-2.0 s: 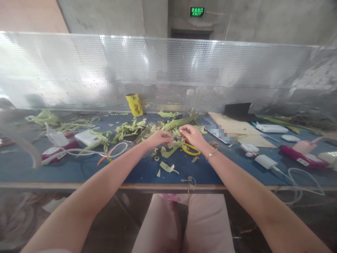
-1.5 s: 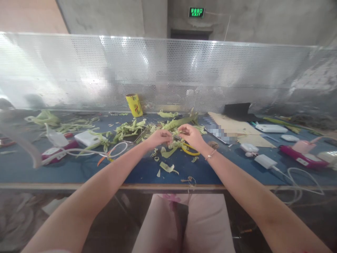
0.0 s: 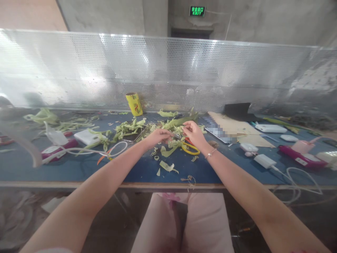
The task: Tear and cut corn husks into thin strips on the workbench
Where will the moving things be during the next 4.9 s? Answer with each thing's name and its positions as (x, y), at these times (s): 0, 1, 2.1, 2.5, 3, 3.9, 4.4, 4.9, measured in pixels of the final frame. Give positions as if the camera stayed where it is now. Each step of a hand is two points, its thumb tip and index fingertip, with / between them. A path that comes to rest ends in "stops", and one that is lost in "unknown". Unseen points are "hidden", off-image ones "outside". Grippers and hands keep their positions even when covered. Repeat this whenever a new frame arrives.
small green husk strip: (177, 132) (135, 125) hidden hidden hidden hidden hidden hidden
left hand: (172, 137)/(173, 137) (129, 116)/(127, 116) (171, 132)/(169, 135) (169, 130)/(167, 132) (169, 129)/(167, 132) (172, 135)/(173, 137) (174, 135)/(174, 137) unknown
right hand: (183, 129)/(184, 126) (180, 141)/(179, 141) (176, 135)/(178, 131) (175, 135)/(177, 135) (176, 136)/(177, 135) (178, 130)/(179, 131) (179, 129)/(180, 130) (186, 124)/(185, 128)

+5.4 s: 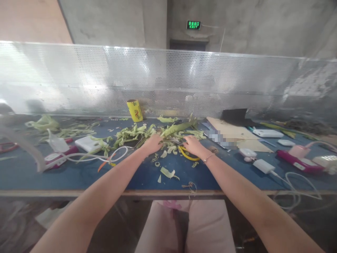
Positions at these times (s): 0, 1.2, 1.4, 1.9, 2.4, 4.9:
long green corn husk: (177, 129) (196, 121) (201, 121) (200, 115) (199, 115) hidden
left hand: (163, 144)/(164, 141) (171, 130)/(172, 130) (178, 134)/(178, 130) (185, 134)/(181, 131) (188, 131)/(183, 128) (178, 129)/(181, 126)
right hand: (184, 142)/(183, 141) (187, 130)/(187, 128) (191, 128)/(190, 127) (190, 129)/(189, 128) (190, 129)/(190, 129) (181, 124)/(178, 123)

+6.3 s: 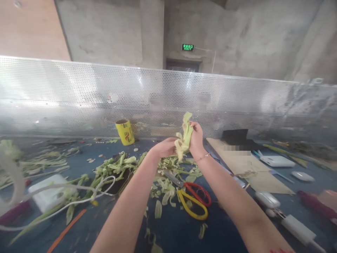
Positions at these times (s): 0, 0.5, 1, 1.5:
curled pale green husk piece: (185, 136) (184, 131) (181, 128) (187, 131)
left hand: (184, 142)/(183, 144) (181, 137)/(180, 136) (174, 137)/(175, 136) (174, 136)/(175, 135)
right hand: (188, 125)/(193, 127) (194, 127)/(190, 128) (183, 138)/(182, 134) (183, 133)/(184, 136)

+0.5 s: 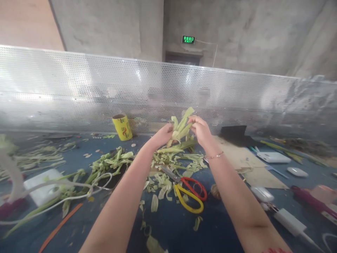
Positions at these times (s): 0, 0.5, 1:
left hand: (179, 133)/(178, 132) (172, 133)/(173, 132) (172, 132)/(173, 131)
right hand: (192, 123)/(188, 124) (181, 134)/(180, 130) (181, 129)/(181, 132)

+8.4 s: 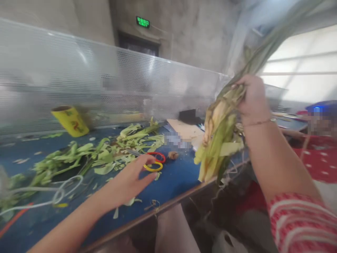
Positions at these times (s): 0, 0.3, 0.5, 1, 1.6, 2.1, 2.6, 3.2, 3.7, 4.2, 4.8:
bundle of long dry corn husks: hidden (171, 80) (163, 80) (153, 99) (145, 116) (145, 121) (140, 115) (141, 109) (101, 116) stops
yellow-green corn husk cluster: hidden (162, 122) (159, 125) (153, 130) (147, 134) (147, 134) (148, 137) (147, 134) (147, 134) (147, 125) (123, 125)
left hand: (153, 173)/(155, 161) (165, 140)/(156, 125) (159, 127)/(152, 119) (124, 119)/(123, 121) (107, 131)/(105, 129) (111, 142)/(110, 141) (111, 140)/(115, 139) (105, 134)/(109, 132) (99, 137)/(101, 137) (127, 140)/(126, 138) (133, 135)/(135, 133)

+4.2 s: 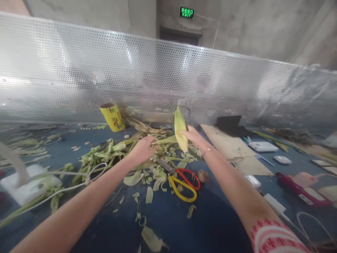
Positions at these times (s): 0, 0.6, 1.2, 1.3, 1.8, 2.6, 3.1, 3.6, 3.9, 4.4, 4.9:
yellow-green corn husk cluster: (181, 130) (157, 130) (155, 136) (156, 137) (162, 139) (162, 140) (165, 138) (155, 136) (149, 132) (136, 133) (149, 133)
pale inner husk leaf: hidden hidden hidden hidden (164, 133) (166, 136) (171, 134) (178, 135) (181, 133) (192, 133) (182, 135)
left hand: (158, 146)/(157, 142) (167, 145)/(169, 142) (161, 145)/(156, 138) (160, 146)/(158, 138) (154, 141)/(155, 139) (157, 141)/(157, 141) (163, 144)/(163, 146) (149, 140)/(150, 139) (145, 138)/(144, 136) (133, 134)/(131, 132) (153, 141)/(149, 139)
right hand: (178, 132)/(180, 130) (165, 148)/(165, 135) (164, 150)/(163, 144) (165, 149)/(164, 145) (172, 142)/(169, 139) (177, 142)/(171, 137) (163, 147)/(169, 149) (178, 133)/(181, 137) (185, 129)/(185, 131) (189, 127)/(192, 128) (163, 149)/(156, 147)

